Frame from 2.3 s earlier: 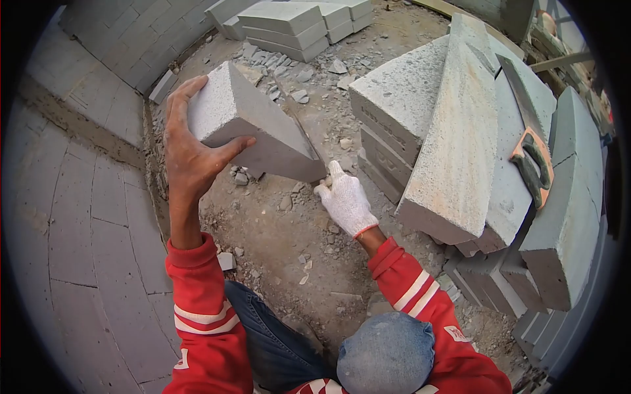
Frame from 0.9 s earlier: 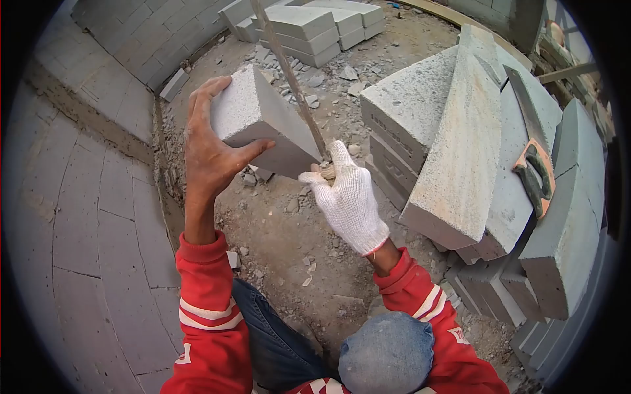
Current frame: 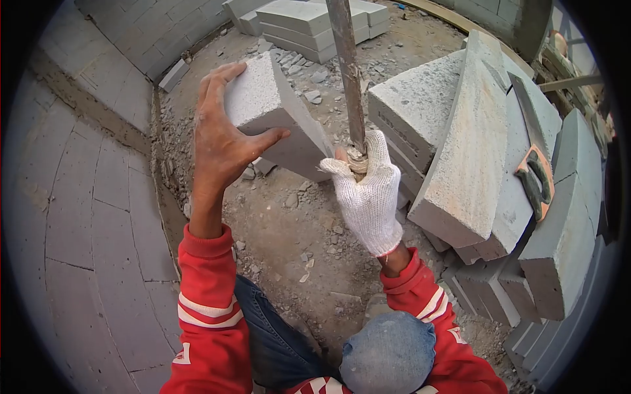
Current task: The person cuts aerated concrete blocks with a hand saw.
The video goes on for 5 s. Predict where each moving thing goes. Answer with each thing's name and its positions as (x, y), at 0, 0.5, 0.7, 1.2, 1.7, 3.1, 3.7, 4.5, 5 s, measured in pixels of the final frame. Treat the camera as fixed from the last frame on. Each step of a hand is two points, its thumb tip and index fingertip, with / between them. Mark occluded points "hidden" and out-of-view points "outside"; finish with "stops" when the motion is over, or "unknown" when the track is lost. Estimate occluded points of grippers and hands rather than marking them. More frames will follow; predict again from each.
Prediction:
long rusty machete: (349, 69) (355, 85) (319, 120) (316, 102) (332, 105) (320, 119) (321, 90) (311, 103) (327, 105)
right hand: (324, 163)/(345, 154) (332, 167)/(351, 162) (327, 182)/(342, 176) (326, 177)/(343, 170) (338, 178)/(354, 172) (328, 184)/(344, 180) (326, 175)/(343, 166) (322, 180)/(340, 173) (329, 184)/(347, 174)

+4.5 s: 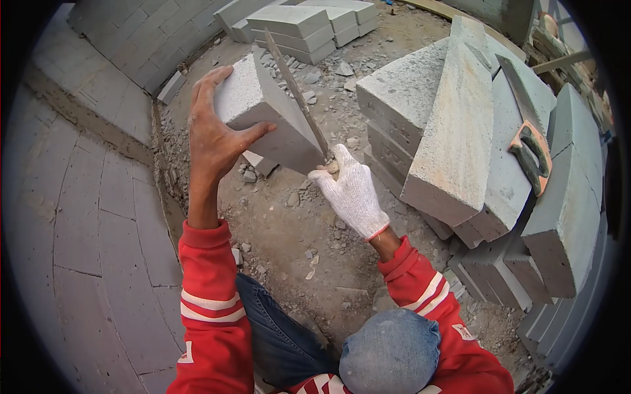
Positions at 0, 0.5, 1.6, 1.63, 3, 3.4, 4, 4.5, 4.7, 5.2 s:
long rusty machete: (299, 98) (314, 99) (323, 70) (323, 69) (280, 68) (303, 67) (294, 91) (297, 91) (345, 68) (328, 76)
right hand: (315, 171)/(332, 164) (323, 175)/(340, 164) (308, 165)/(330, 149) (306, 161)/(329, 145) (302, 161)/(320, 145) (305, 164)/(327, 151) (313, 169)/(331, 157) (315, 170)/(334, 161) (315, 158)/(336, 151) (317, 161)/(336, 156)

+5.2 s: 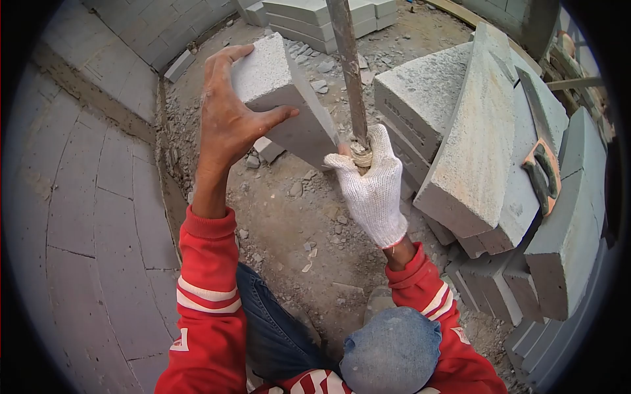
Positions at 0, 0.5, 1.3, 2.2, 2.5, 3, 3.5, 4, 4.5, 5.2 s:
grey aerated concrete block: (284, 100) (284, 98) (290, 96) (270, 109) (268, 109) (263, 108) stops
long rusty machete: (351, 67) (381, 72) (343, 134) (376, 102) (323, 136) (319, 128) (318, 121) (319, 120) (310, 99) (343, 73)
left hand: (291, 112)/(251, 51) (287, 107)/(246, 49) (294, 105)/(234, 39) (240, 96)/(236, 79) (233, 95)/(234, 80) (225, 102)/(229, 86) (214, 118)/(227, 100) (215, 117)/(227, 98) (219, 114)/(233, 97) (227, 117)/(233, 97)
right hand: (331, 155)/(351, 152) (349, 152)/(368, 151) (345, 195)/(359, 188) (354, 200)/(376, 182) (332, 196)/(349, 183) (327, 179)/(344, 170) (322, 181)/(340, 169) (325, 182)/(342, 173) (320, 171)/(339, 162) (316, 159)/(345, 146)

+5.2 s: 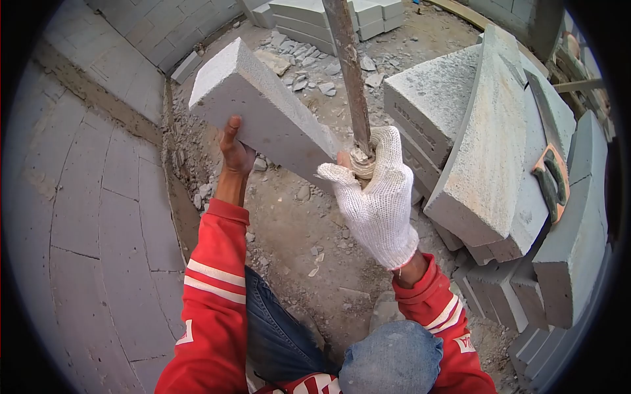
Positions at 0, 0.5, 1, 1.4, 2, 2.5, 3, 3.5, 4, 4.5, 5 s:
grey aerated concrete block: (266, 114) (269, 111) (270, 116) (273, 118) (274, 119) (271, 117) (266, 128) stops
long rusty machete: (353, 77) (348, 86) (377, 82) (374, 82) (380, 86) (366, 101) (361, 110) (349, 110) (333, 126) (331, 126) (332, 117)
left hand: (234, 120)/(240, 100) (238, 117)/(244, 97) (235, 114)/(246, 97) (249, 111)/(245, 90) (251, 112)/(248, 89) (235, 116)/(243, 96) (229, 143)/(239, 120) (233, 139)/(241, 117) (230, 133)/(238, 114) stops
right hand: (325, 165)/(355, 152) (327, 178)/(353, 166) (341, 172)/(368, 163) (349, 172)/(375, 161) (348, 177)/(370, 169) (340, 193)/(362, 185) (341, 203)/(361, 193) (341, 204)/(360, 196) (342, 215)/(357, 204) (345, 207)/(360, 198) (343, 209)/(357, 201)

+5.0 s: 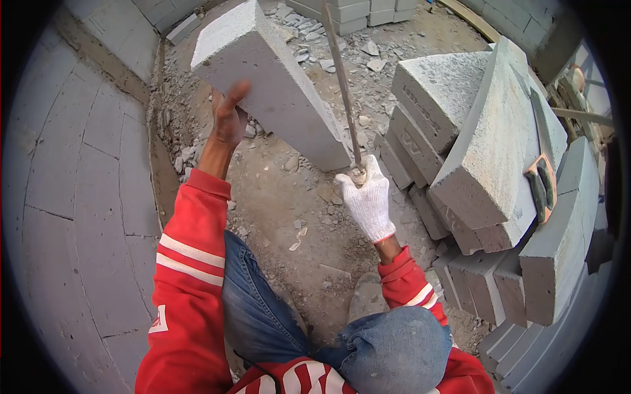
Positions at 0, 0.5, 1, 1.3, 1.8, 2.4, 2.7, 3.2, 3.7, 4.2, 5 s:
long rusty machete: (343, 87) (342, 91) (333, 99) (354, 79) (355, 77) (377, 82) (335, 123) (339, 123) (339, 122) (337, 123) (366, 87)
left hand: (239, 81)/(244, 64) (228, 96)/(234, 75) (229, 98)/(232, 74) (230, 93)/(238, 75) (246, 89)/(242, 66) (235, 103)/(240, 79) (236, 96)/(239, 73) (250, 93)/(251, 74) (242, 99)/(243, 76) (235, 102)/(237, 77) (245, 97)/(247, 75)
right hand: (341, 181)/(356, 175) (341, 178)/(357, 172) (338, 180)/(354, 173) (343, 170)/(362, 160) (346, 173)/(363, 167) (346, 170)/(363, 165) (342, 189)/(354, 183) (345, 191)/(357, 185) (345, 189)/(357, 183) (343, 188)/(355, 182) (347, 176)/(358, 173)

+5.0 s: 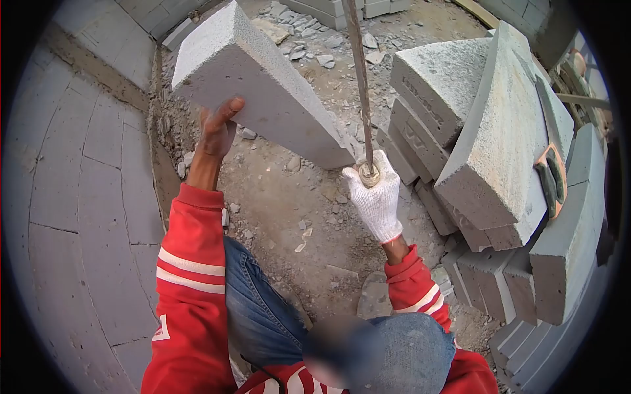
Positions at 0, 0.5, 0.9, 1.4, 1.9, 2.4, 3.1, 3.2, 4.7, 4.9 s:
long rusty machete: (362, 81) (367, 82) (359, 79) (351, 87) (364, 86) (363, 85) (343, 137) (343, 135) (366, 80) (344, 143)
left hand: (234, 102)/(237, 78) (237, 102)/(240, 79) (238, 101)/(239, 77) (229, 102)/(235, 82) (230, 101)/(236, 82) (222, 100)/(229, 80) (229, 94)/(236, 74) (230, 94)/(237, 76) (227, 103)/(228, 83) (218, 99)/(222, 79)
right hand: (347, 176)/(359, 172) (345, 174)/(358, 169) (351, 172)/(364, 170) (346, 183)/(360, 178) (353, 184)/(363, 180) (351, 181)/(362, 178) (349, 193)/(360, 191) (348, 199)/(359, 196) (357, 171)/(372, 161) (350, 187)/(362, 177)

